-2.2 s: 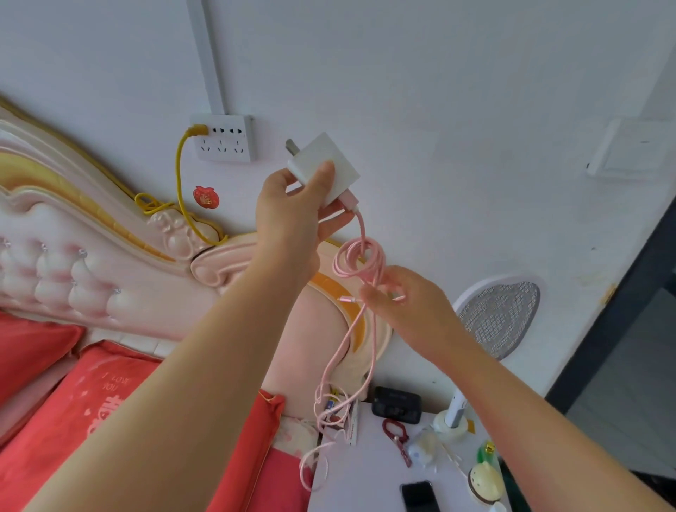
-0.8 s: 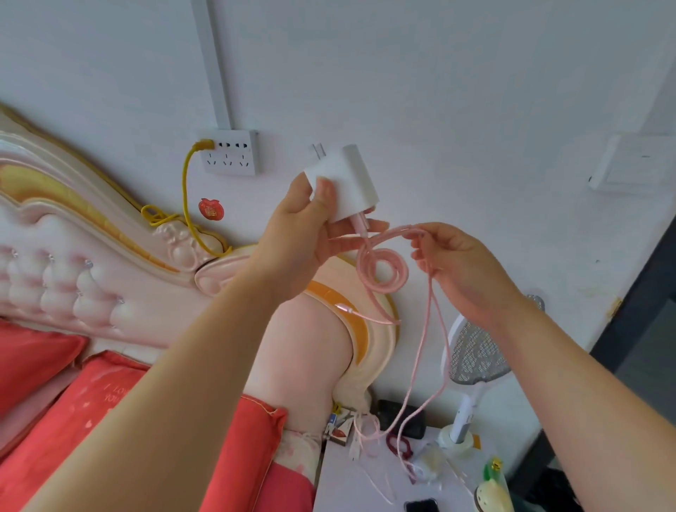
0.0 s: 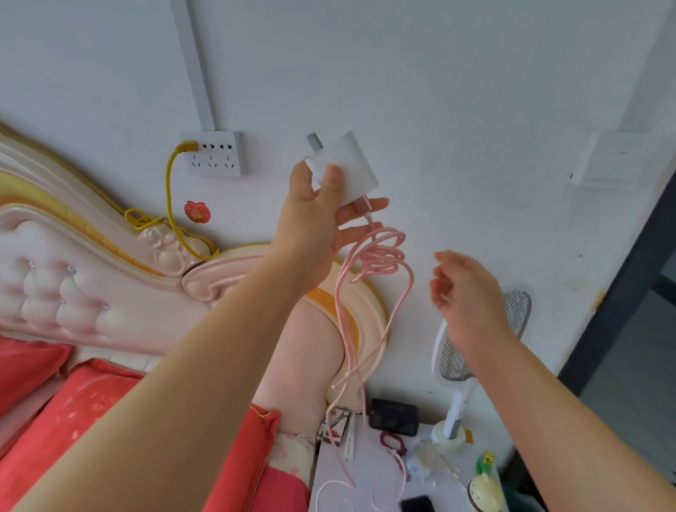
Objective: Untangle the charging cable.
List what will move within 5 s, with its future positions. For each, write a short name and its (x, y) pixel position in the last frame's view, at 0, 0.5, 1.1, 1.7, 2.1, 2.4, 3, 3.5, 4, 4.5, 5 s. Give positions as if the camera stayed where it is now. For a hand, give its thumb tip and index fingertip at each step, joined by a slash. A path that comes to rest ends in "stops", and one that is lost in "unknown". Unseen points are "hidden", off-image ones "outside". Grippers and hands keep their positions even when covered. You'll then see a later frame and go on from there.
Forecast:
white charger plug: (343, 168) (355, 187) (332, 181) (343, 174) (330, 182) (339, 195) (320, 186) (310, 188) (297, 185) (284, 188) (283, 221)
pink charging cable: (370, 285) (367, 295) (374, 280) (352, 297) (346, 294) (353, 304) (336, 301) (331, 302) (336, 298) (337, 296) (342, 289)
left hand: (332, 162)/(343, 163) (343, 182)/(348, 177) (309, 168)/(337, 179) (318, 167)/(350, 176) (320, 175)/(320, 170) (336, 190)/(324, 181) (319, 185)/(302, 176) (308, 187)/(296, 187) (293, 180)/(290, 186) (283, 181)/(279, 188) (279, 210)/(274, 222)
right hand: (437, 255)/(435, 254) (376, 248)/(379, 235) (408, 253)/(388, 249) (371, 248)/(350, 258) (367, 254)/(368, 256) (385, 244)/(385, 244) (378, 261)/(389, 261) (336, 284)/(352, 234) (378, 272)/(382, 264) (340, 307)/(336, 302) (380, 260)/(390, 245)

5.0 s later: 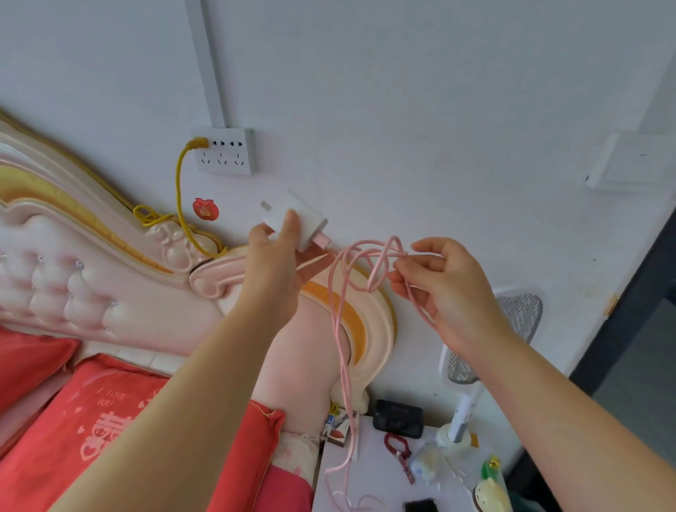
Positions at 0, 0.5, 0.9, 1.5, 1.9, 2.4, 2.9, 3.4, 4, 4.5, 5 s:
white charger plug: (295, 220) (312, 206) (329, 226) (305, 201) (307, 192) (302, 205) (304, 239) (282, 187) (233, 189) (292, 174) (290, 190)
pink charging cable: (354, 290) (354, 294) (357, 301) (340, 308) (335, 317) (330, 315) (336, 310) (331, 298) (308, 291) (331, 311) (334, 314)
left hand: (291, 209)/(285, 221) (312, 201)/(297, 198) (330, 225)/(310, 209) (303, 196)/(292, 196) (303, 188)/(294, 190) (300, 201)/(283, 192) (305, 237)/(286, 216) (281, 185)/(267, 183) (230, 181)/(224, 187) (289, 172)/(274, 169) (289, 188)/(276, 187)
right hand: (393, 261)/(404, 246) (380, 279)/(369, 262) (413, 215)/(414, 206) (423, 293)/(424, 277) (355, 295)/(358, 279) (365, 266)/(366, 269) (453, 173)/(453, 160) (432, 304)/(443, 281) (492, 373)/(479, 362) (409, 342)/(390, 327) (363, 294)/(356, 275)

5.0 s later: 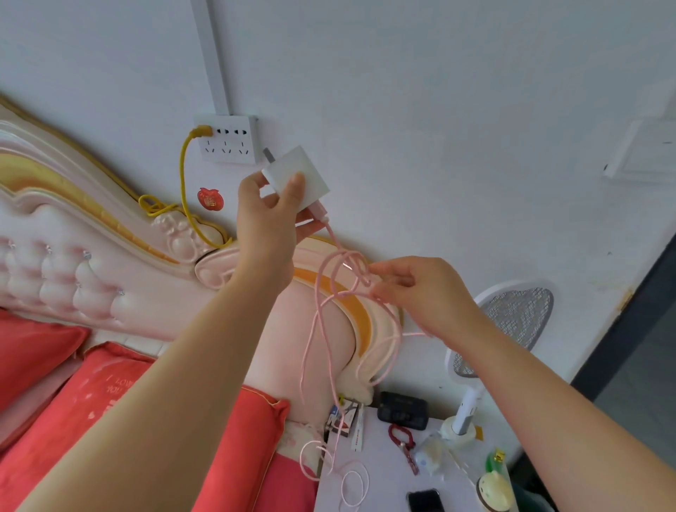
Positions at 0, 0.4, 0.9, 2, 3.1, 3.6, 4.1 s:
white charger plug: (296, 178) (279, 177) (300, 169) (325, 191) (336, 202) (305, 218) (287, 172)
pink charging cable: (340, 306) (325, 306) (337, 312) (340, 324) (344, 329) (360, 310) (332, 292)
left hand: (294, 177)/(281, 175) (275, 175)/(264, 175) (297, 166)/(291, 168) (307, 184)/(332, 188) (318, 191)/(344, 200) (291, 204)/(309, 210) (265, 163)/(291, 173)
right hand: (370, 286)/(362, 267) (440, 292)/(428, 287) (354, 291)/(347, 290) (353, 286)/(349, 287) (365, 311)/(347, 295) (458, 218)/(456, 238) (437, 329)/(437, 350)

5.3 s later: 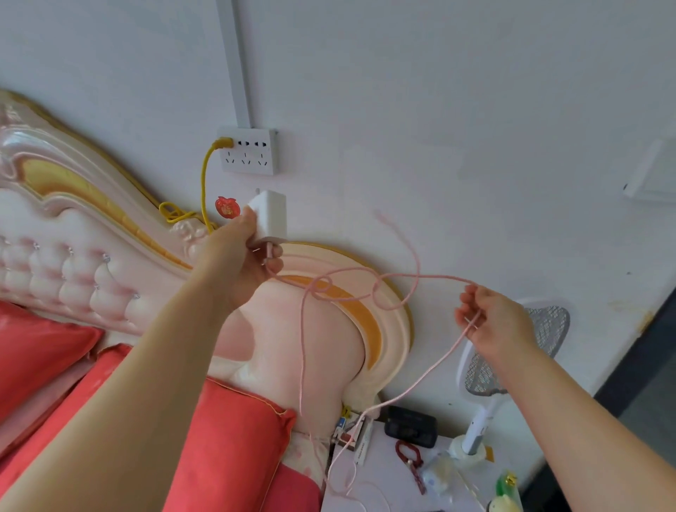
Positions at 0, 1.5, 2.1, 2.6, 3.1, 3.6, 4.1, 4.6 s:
white charger plug: (268, 216) (290, 224) (349, 222) (304, 216) (335, 235) (362, 247) (340, 259) (360, 248)
pink charging cable: (354, 298) (345, 310) (339, 331) (336, 332) (346, 347) (365, 358) (402, 343) (424, 370)
left hand: (253, 205)/(276, 213) (323, 254)/(301, 219) (372, 259)/(354, 197) (326, 229)/(320, 211) (359, 250)/(348, 227) (386, 264)/(373, 240) (357, 279)/(346, 247) (361, 255)/(377, 254)
right hand: (470, 289)/(463, 287) (496, 330)/(495, 317) (356, 323)/(359, 281) (436, 305)/(426, 316) (407, 325)/(407, 336) (361, 293)/(360, 304) (416, 340)/(407, 350) (378, 307)/(364, 313)

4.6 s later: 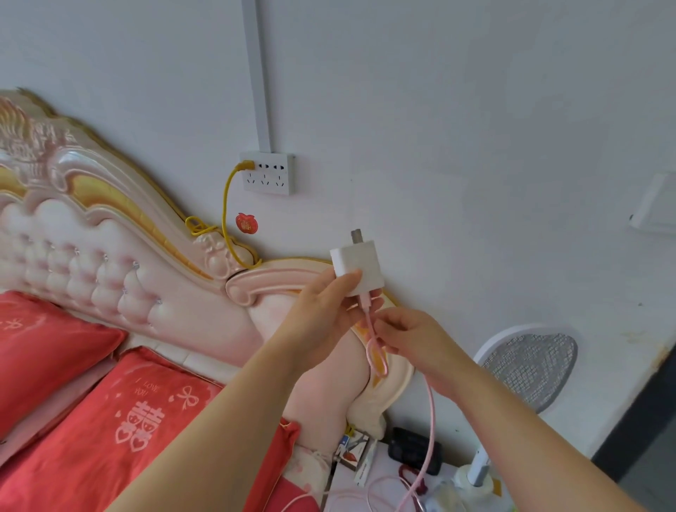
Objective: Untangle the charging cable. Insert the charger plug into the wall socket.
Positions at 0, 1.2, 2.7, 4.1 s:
white charger plug: (357, 267) (331, 252) (327, 254) (292, 239)
pink charging cable: (412, 385) (414, 379) (414, 392) (288, 358)
left hand: (358, 273)/(373, 273) (326, 243)/(341, 239) (324, 244)/(338, 238) (295, 236)/(283, 229)
right hand: (373, 323)/(359, 328) (385, 319)/(380, 309) (389, 339)/(377, 346) (359, 258)/(356, 258)

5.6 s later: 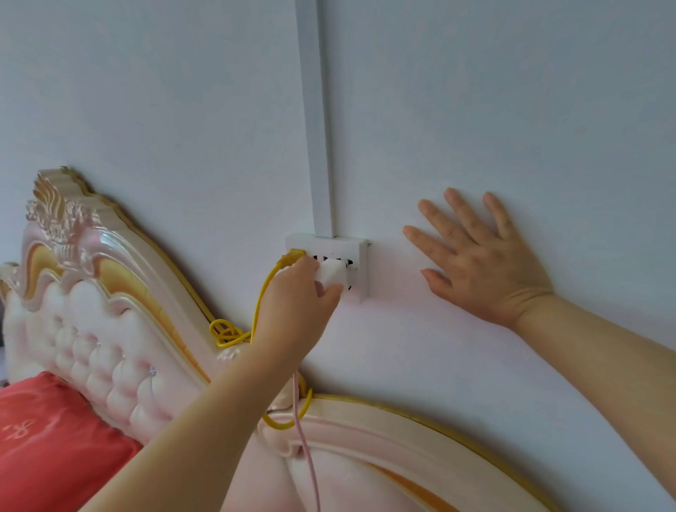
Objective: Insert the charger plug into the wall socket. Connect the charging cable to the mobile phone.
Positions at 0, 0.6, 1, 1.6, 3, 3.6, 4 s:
white charger plug: (332, 274) (336, 267) (339, 264) (343, 260) hidden hidden hidden
pink charging cable: (304, 441) (316, 432) (314, 427) (323, 454) outside outside outside
left hand: (333, 278)/(321, 275) (340, 271)/(327, 267) (338, 267)/(326, 271) (336, 269)/(327, 267) outside outside outside
right hand: (430, 256)/(416, 215) (429, 256)/(417, 215) (430, 255)/(417, 215) (432, 264)/(415, 222) outside outside outside

